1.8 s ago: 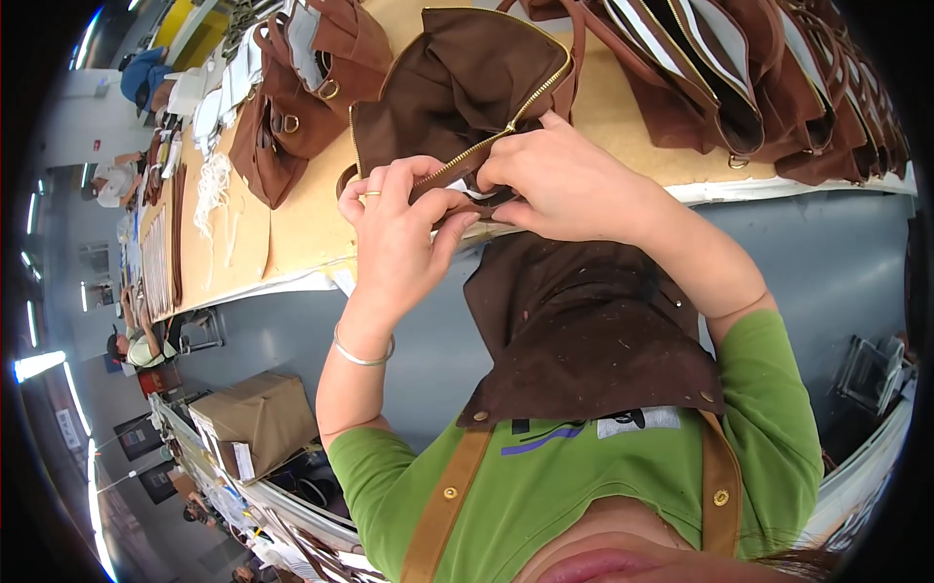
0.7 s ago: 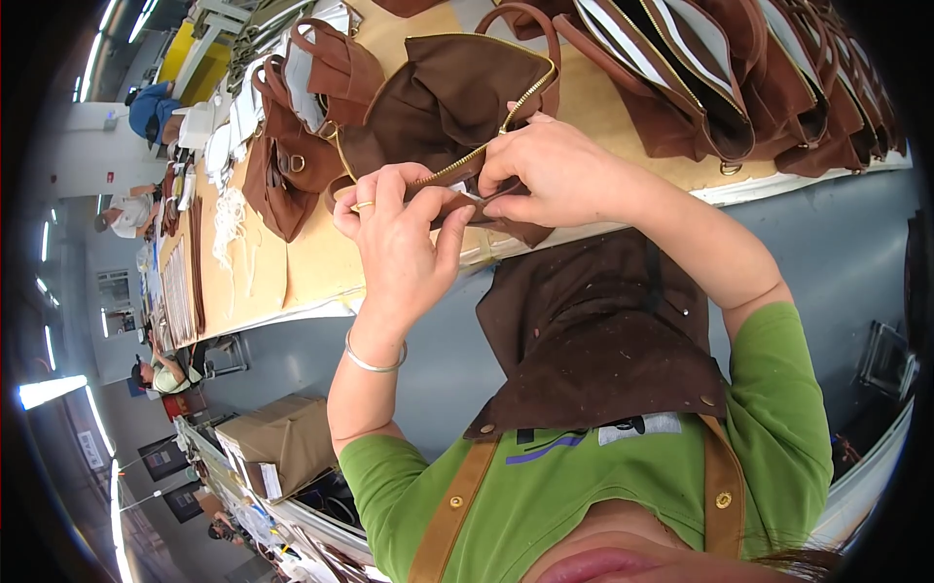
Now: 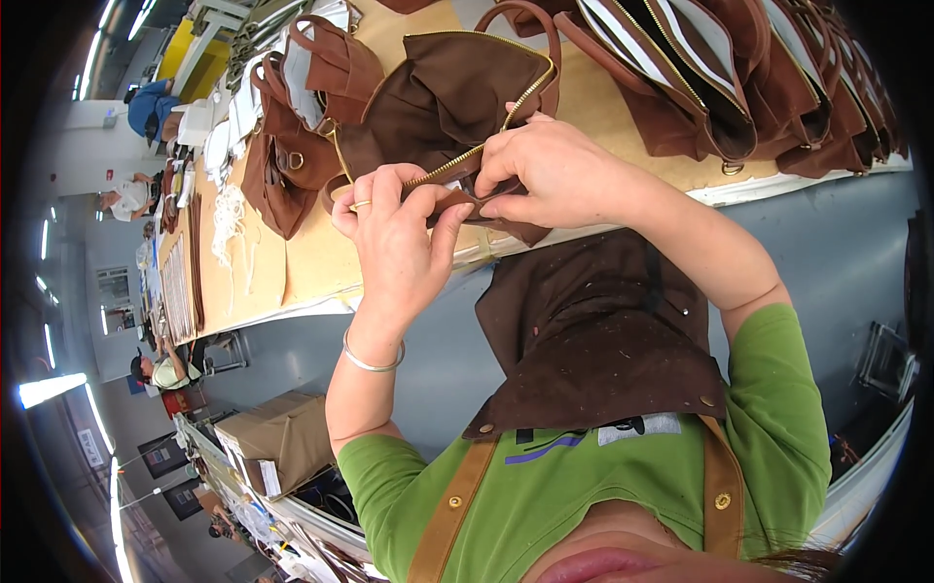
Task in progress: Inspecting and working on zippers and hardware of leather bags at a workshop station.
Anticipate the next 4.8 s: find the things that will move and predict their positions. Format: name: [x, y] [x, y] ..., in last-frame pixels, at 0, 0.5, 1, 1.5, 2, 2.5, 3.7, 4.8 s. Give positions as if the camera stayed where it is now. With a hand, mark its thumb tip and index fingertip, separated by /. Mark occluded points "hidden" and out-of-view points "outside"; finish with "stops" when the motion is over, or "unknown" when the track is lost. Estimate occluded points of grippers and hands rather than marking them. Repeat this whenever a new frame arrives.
brown leather handbag with gold zipper and dark lining: [448, 130] [447, 131] [447, 132] [445, 136] [440, 148] [453, 126] stops
right hand: [495, 213]/[493, 200] [491, 214]/[490, 201] [490, 214]/[493, 205] [501, 222]/[499, 209] [500, 187]/[497, 181] [495, 141]/[498, 134] [518, 163]/[515, 158] [502, 168]/[500, 170]

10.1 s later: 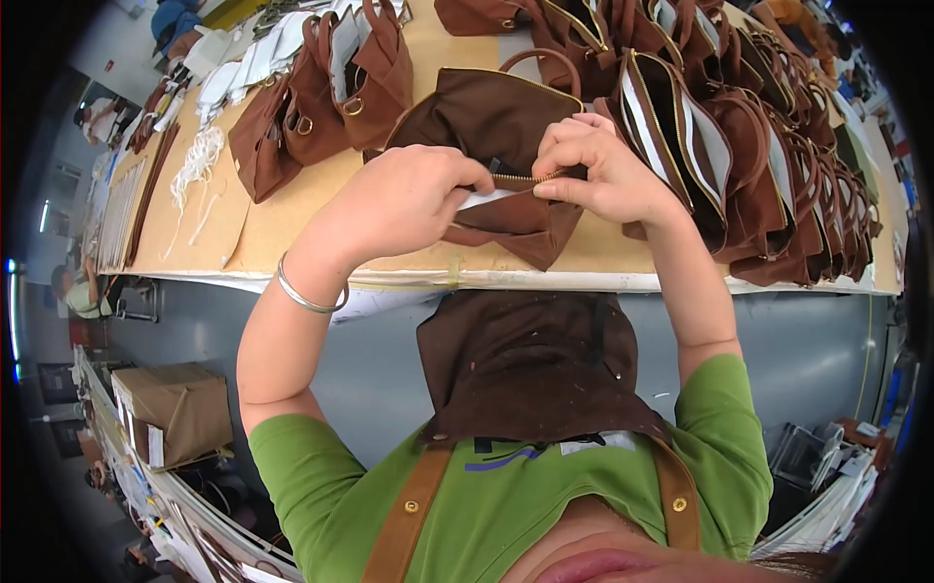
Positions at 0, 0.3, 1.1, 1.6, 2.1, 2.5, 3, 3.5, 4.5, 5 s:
left hand: [466, 196]/[471, 192] [448, 195]/[462, 193] [506, 188]/[497, 178] [495, 198]/[483, 178] [489, 184]/[498, 178] [495, 201]/[491, 191] [499, 217]/[487, 205] [493, 221]/[492, 205] [480, 216]/[472, 207] [476, 218]/[467, 212]
right hand: [541, 196]/[544, 185] [537, 196]/[542, 187] [533, 188]/[536, 185] [533, 187]/[538, 184] [531, 189]/[535, 186] [528, 188]/[533, 186] [540, 232]/[558, 205] [507, 241]/[523, 227] [486, 241]/[501, 231] [477, 242]/[491, 242]

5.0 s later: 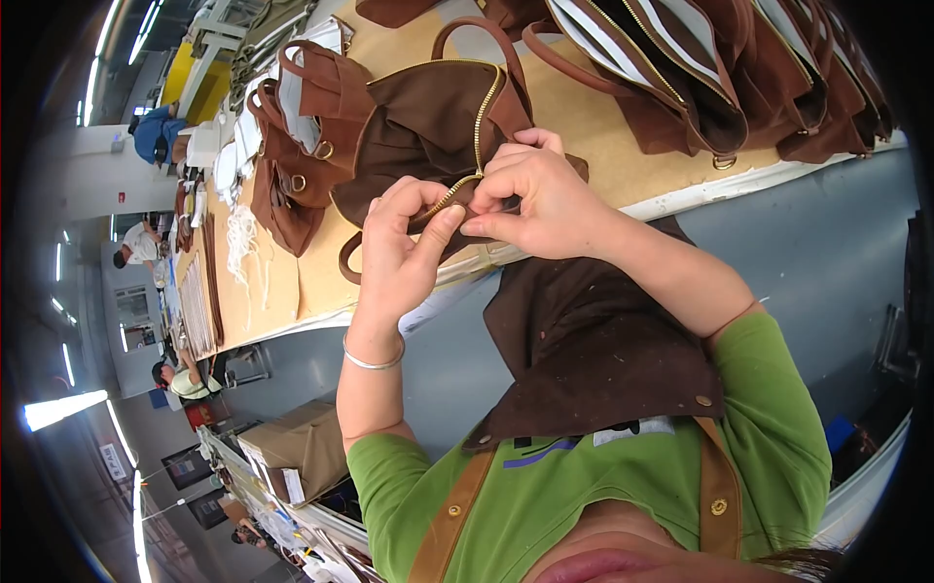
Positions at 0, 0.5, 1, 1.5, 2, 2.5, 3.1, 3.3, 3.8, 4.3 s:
brown leather handbag with gold zipper and dark lining: [438, 154] [436, 160] [427, 175] [416, 186] [417, 187] [425, 231] [433, 184] [428, 188] [434, 181] [460, 153]
left hand: [457, 213]/[448, 209] [459, 211]/[452, 209] [437, 241]/[424, 229] [476, 255]/[467, 246] [464, 241]/[450, 223] [439, 277]/[431, 260] [447, 255]/[448, 239] [446, 255]/[449, 241] [511, 251]/[417, 243] [499, 247]/[462, 200]
right hand: [469, 234]/[485, 227] [468, 239]/[492, 227] [520, 224]/[488, 198] [518, 208]/[503, 206] [510, 202]/[495, 188] [510, 245]/[483, 217] [524, 211]/[504, 198] [506, 203]/[492, 198] [536, 203]/[519, 194] [566, 176]/[526, 169]

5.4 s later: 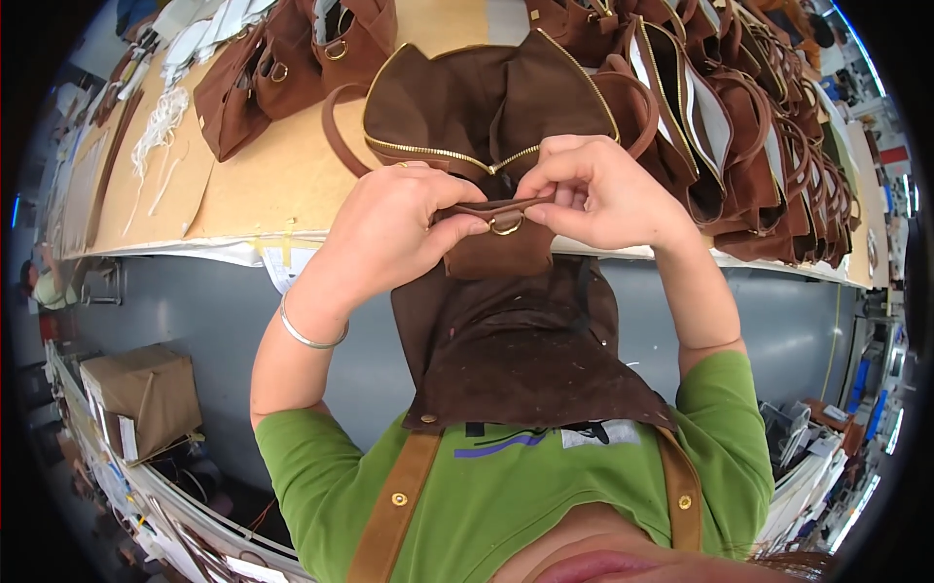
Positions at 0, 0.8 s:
left hand: [475, 224]/[477, 200] [495, 226]/[500, 210]

